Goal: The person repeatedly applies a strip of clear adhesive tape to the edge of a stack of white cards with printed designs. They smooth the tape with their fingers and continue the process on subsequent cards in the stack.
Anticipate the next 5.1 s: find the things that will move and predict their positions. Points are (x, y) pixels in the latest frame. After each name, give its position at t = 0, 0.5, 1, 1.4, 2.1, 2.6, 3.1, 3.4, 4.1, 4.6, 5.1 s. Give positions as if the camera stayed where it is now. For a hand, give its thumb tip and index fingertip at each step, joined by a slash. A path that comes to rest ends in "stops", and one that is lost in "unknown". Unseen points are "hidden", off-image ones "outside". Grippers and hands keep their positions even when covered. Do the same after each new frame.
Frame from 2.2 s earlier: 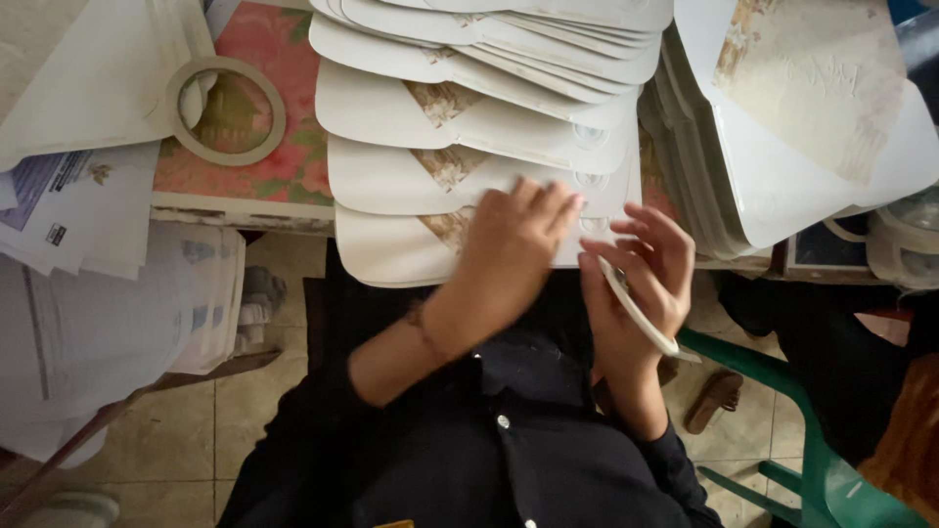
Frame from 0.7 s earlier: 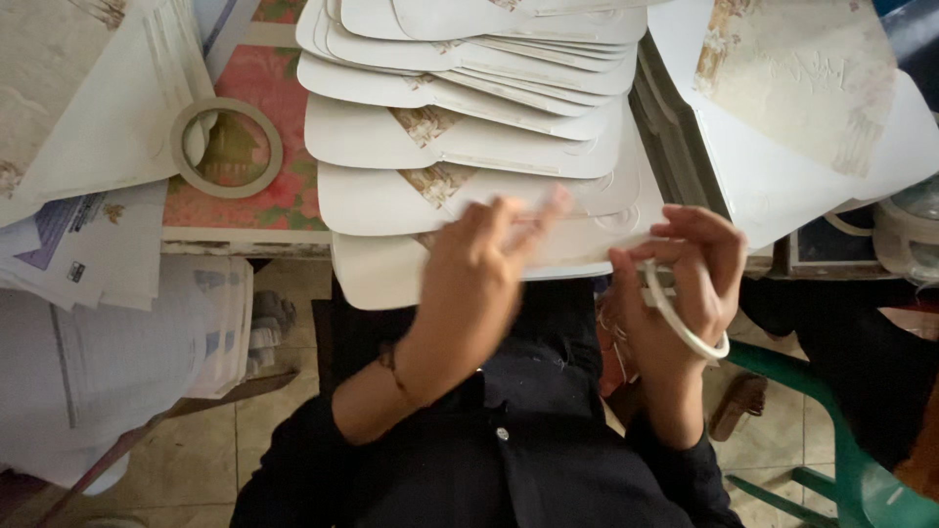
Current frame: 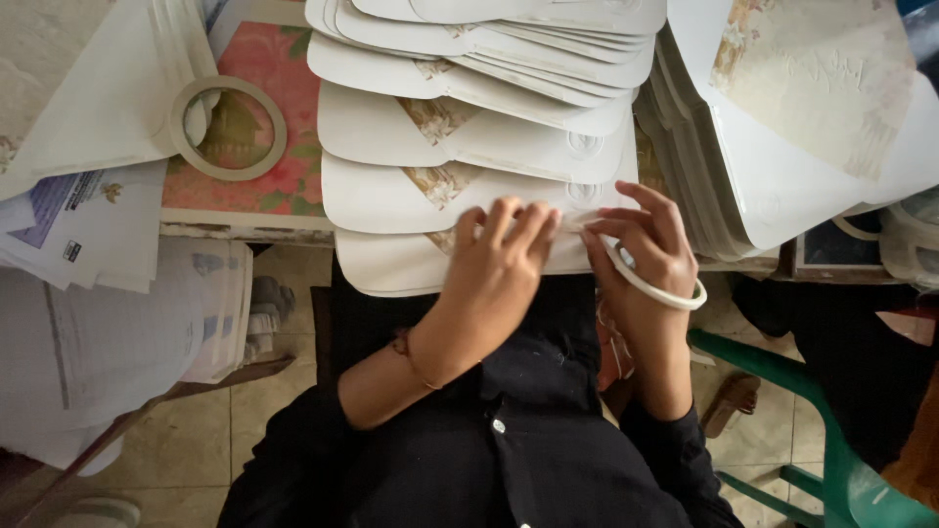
thin white tape roll: (656, 279) (648, 325) (566, 309) (638, 312) (669, 286) (651, 273) (628, 323) (568, 300) (676, 292) (699, 303) (656, 266)
left hand: (534, 244)/(550, 226) (535, 259)/(563, 217) (471, 267)/(462, 169) (475, 271)/(477, 171) (451, 172)/(510, 124) (525, 245)/(545, 222) (543, 235)/(561, 213) (465, 259)/(457, 166) (477, 264)/(481, 166) (485, 194)/(538, 151) (526, 234)/(549, 214)
right hand: (587, 227)/(593, 226) (575, 259)/(590, 250) (494, 265)/(501, 260) (570, 263)/(584, 261) (601, 220)/(621, 229) (591, 223)/(599, 220) (564, 267)/(571, 254) (494, 275)/(498, 265) (599, 248)/(622, 250) (615, 231)/(648, 248) (591, 221)/(601, 219)

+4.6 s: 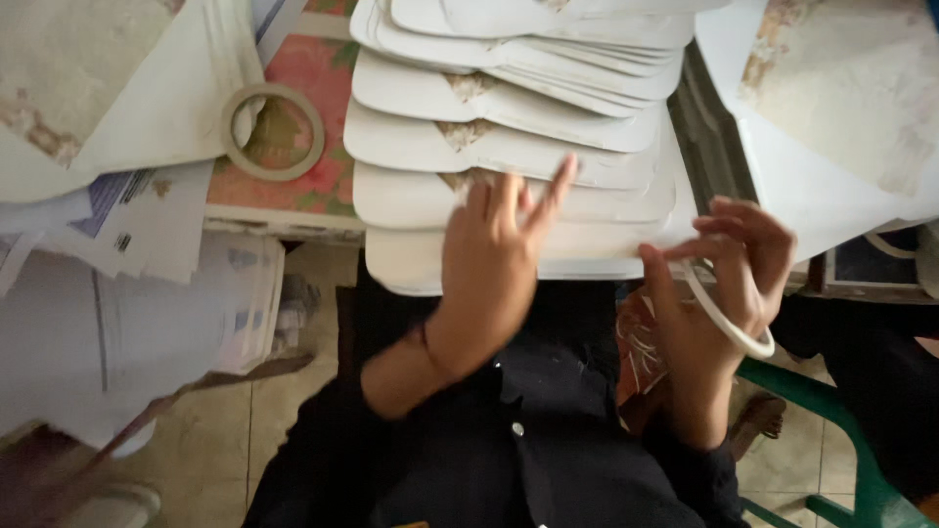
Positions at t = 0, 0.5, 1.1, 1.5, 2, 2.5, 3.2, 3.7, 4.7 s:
thin white tape roll: (726, 311) (683, 274) (655, 325) (588, 307) (709, 300) (728, 312) (668, 291) (619, 313) (692, 311)
left hand: (513, 199)/(568, 158) (552, 239)/(576, 220) (540, 238)/(571, 209) (489, 264)/(485, 170) (500, 270)/(498, 163) (552, 236)/(605, 199) (575, 255)/(575, 250) (494, 250)/(513, 178) (571, 262)/(608, 213)
right hand: (643, 237)/(676, 255) (618, 228)/(628, 226) (589, 264)/(598, 256) (521, 266)/(528, 262) (630, 256)/(651, 253) (654, 236)/(683, 256) (610, 234)/(621, 237) (546, 280)/(554, 265) (611, 264)/(635, 269)

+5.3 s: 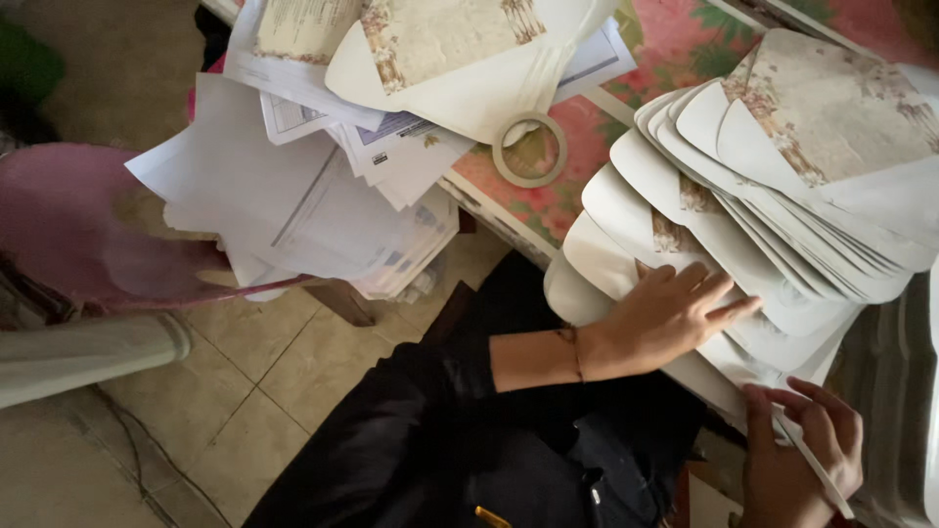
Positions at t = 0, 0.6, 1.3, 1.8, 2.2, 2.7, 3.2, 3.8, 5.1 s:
thin white tape roll: (811, 462) (787, 431) (751, 428) (681, 412) (779, 433) (791, 420) (761, 411) (706, 412) (782, 403)
fanned stack of white printed cards: (751, 220) (751, 220) (751, 220) (751, 220) (751, 220) (660, 229) (618, 225) stops
left hand: (701, 310)/(758, 298) (654, 335)/(683, 328) (613, 314)/(668, 294) (588, 352)/(614, 259) (600, 349)/(638, 268) (604, 262)/(672, 235) (638, 345)/(666, 332) (581, 319)/(623, 266) (600, 239)/(674, 217)
right hand: (748, 381)/(769, 400) (724, 359)/(736, 361) (688, 366)/(697, 359) (614, 358)/(622, 353) (707, 370)/(729, 376) (723, 340)/(745, 355) (692, 345)/(708, 343) (636, 362)/(645, 356) (711, 336)/(730, 346)

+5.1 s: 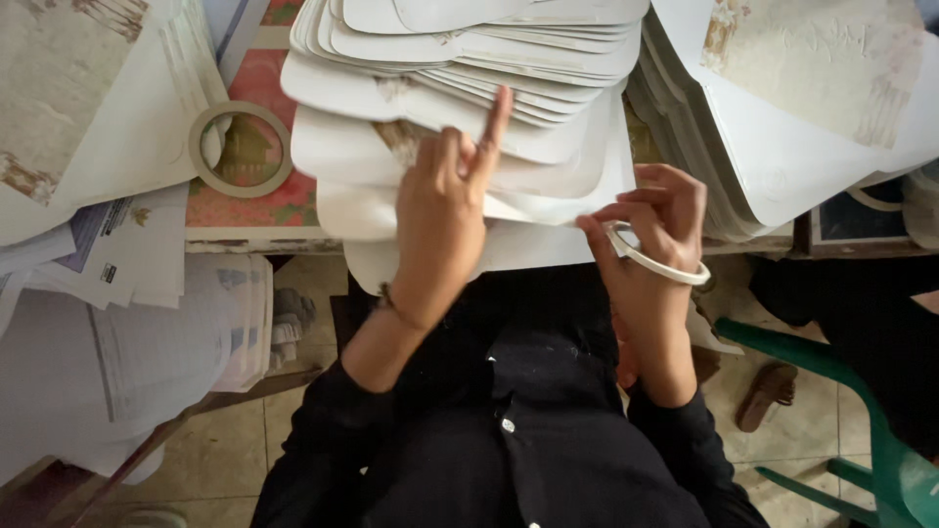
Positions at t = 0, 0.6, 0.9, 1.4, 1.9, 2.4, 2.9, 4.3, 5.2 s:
thin white tape roll: (660, 257) (628, 311) (600, 297) (606, 300) (675, 290) (647, 266) (617, 299) (583, 305) (669, 274)
left hand: (457, 153)/(496, 102) (555, 243)/(563, 237) (475, 238)/(492, 166) (485, 270)/(471, 165) (570, 268)/(590, 188) (467, 174)/(507, 128) (542, 237)/(553, 211) (487, 268)/(469, 161) (487, 179)/(531, 131)
right hand: (581, 215)/(601, 218) (566, 257)/(574, 261) (531, 262)/(533, 251) (536, 258)/(542, 251) (607, 244)/(626, 244) (579, 218)/(587, 194) (555, 249)/(561, 245) (519, 262)/(515, 256) (588, 222)/(625, 218)

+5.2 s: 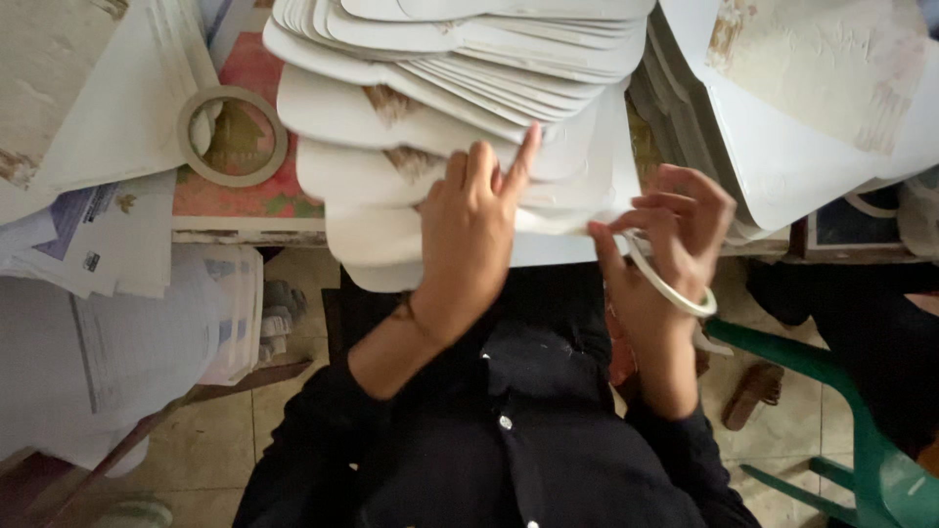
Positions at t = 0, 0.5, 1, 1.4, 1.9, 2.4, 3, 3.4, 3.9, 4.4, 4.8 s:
thin white tape roll: (669, 276) (642, 270) (615, 293) (566, 291) (663, 280) (672, 280) (627, 269) (618, 330) (552, 287) (665, 286) (676, 294)
left hand: (486, 173)/(533, 126) (529, 232)/(547, 212) (485, 214)/(523, 160) (479, 265)/(445, 153) (499, 250)/(498, 155) (473, 190)/(520, 141) (513, 252)/(535, 227) (532, 235)/(547, 222) (458, 256)/(449, 164) (474, 258)/(454, 149) (554, 274)/(577, 194)
right hand: (589, 220)/(626, 218) (574, 223)/(586, 220) (540, 259)/(549, 249) (499, 268)/(505, 257) (584, 247)/(609, 246) (597, 224)/(619, 238) (568, 228)/(575, 229) (551, 266)/(564, 281) (486, 261)/(487, 250) (586, 246)/(608, 242) (603, 236)/(625, 242)

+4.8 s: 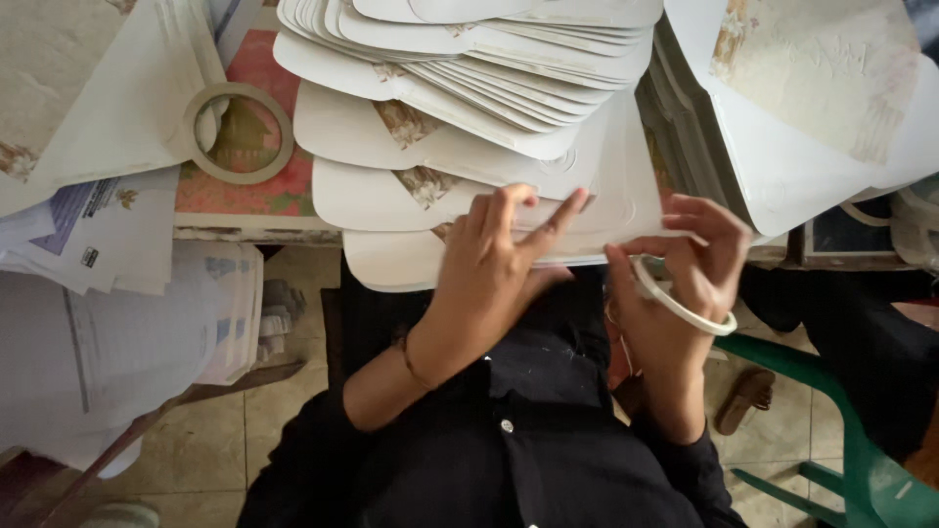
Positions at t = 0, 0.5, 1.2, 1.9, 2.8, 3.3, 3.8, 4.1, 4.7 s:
thin white tape roll: (682, 298) (640, 256) (613, 232) (630, 209) (632, 268) (511, 212) (505, 222) (597, 214) (603, 222)
fanned stack of white printed cards: (475, 129) (471, 124) (475, 104) stops
left hand: (559, 276)/(585, 198) (465, 138)/(512, 85) (442, 132)/(518, 97) (504, 106)/(547, 84) (545, 171)/(550, 170) (418, 166)/(405, 73) (432, 166)/(403, 51) (426, 163)/(405, 57) (431, 198)/(448, 165)
right hand: (610, 239)/(632, 246) (578, 205)/(588, 205) (558, 193)/(563, 193) (574, 168)/(579, 163) (564, 196)/(569, 191) (438, 182)/(435, 173) (434, 177)/(448, 124) (523, 176)/(534, 184) (535, 197)/(554, 195)

